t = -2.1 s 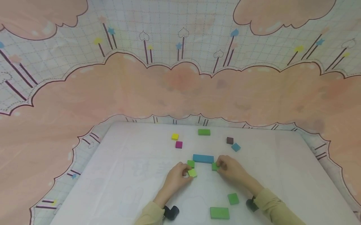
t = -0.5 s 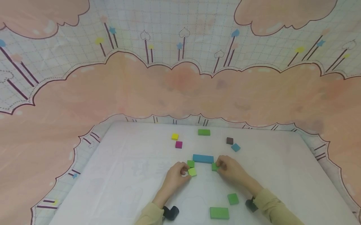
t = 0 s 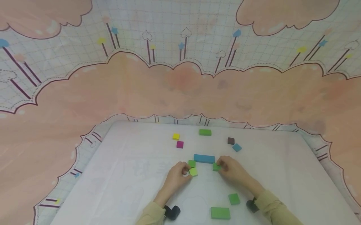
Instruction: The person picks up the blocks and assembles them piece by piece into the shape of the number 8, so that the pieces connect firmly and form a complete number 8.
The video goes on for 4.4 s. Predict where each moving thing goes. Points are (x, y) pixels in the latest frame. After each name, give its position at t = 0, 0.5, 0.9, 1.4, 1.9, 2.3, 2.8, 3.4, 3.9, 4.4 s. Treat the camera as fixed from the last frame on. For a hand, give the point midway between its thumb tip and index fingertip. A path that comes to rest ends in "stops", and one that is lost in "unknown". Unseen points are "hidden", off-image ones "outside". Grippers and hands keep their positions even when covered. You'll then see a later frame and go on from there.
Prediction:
right hand: (215, 168) (216, 167) (219, 169) (222, 171) (224, 175) (226, 180) (227, 185) (228, 194) (229, 196) (229, 198)

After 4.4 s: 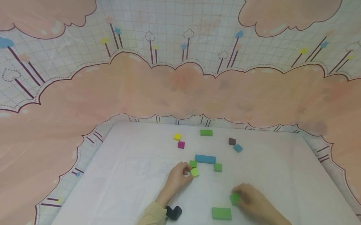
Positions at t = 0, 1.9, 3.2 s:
green square block: (235, 199) (234, 197) (226, 185)
right hand: (231, 198) (231, 197) (224, 184)

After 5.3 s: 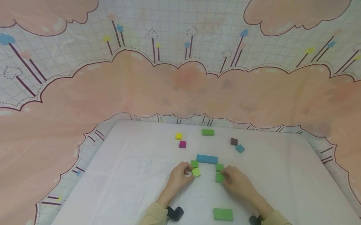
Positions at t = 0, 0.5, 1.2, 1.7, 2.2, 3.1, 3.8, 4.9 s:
left hand: (190, 173) (190, 173) (190, 173) (189, 173) (188, 176) (207, 202) (214, 212) (213, 215)

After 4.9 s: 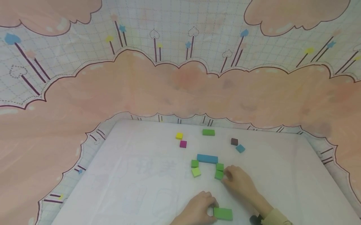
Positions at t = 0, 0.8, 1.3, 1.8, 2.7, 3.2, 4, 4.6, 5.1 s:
green rectangular block: (223, 214) (219, 212) (217, 207) (214, 201) (209, 191) (207, 187) (207, 181) stops
left hand: (213, 214) (210, 212) (208, 207) (205, 201) (200, 191) (198, 186) (197, 180) stops

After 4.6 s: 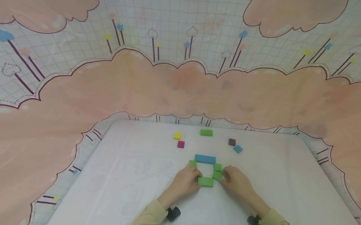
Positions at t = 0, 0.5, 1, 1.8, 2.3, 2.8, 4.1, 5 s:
left hand: (196, 180) (196, 179) (196, 178) (196, 179) (196, 179) (196, 177) (192, 158) (195, 155)
right hand: (217, 176) (217, 177) (217, 176) (217, 177) (217, 177) (219, 176) (232, 163) (237, 152)

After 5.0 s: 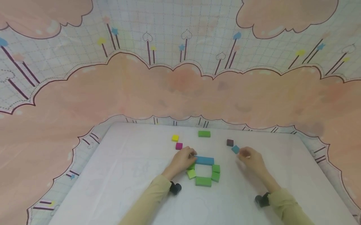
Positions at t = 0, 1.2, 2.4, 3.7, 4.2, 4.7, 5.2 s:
small blue square block: (236, 149) (235, 149) (236, 150) (232, 151) (228, 152) (223, 152) (219, 152)
right hand: (235, 153) (234, 149) (234, 150) (230, 151) (226, 152) (221, 152) (217, 152)

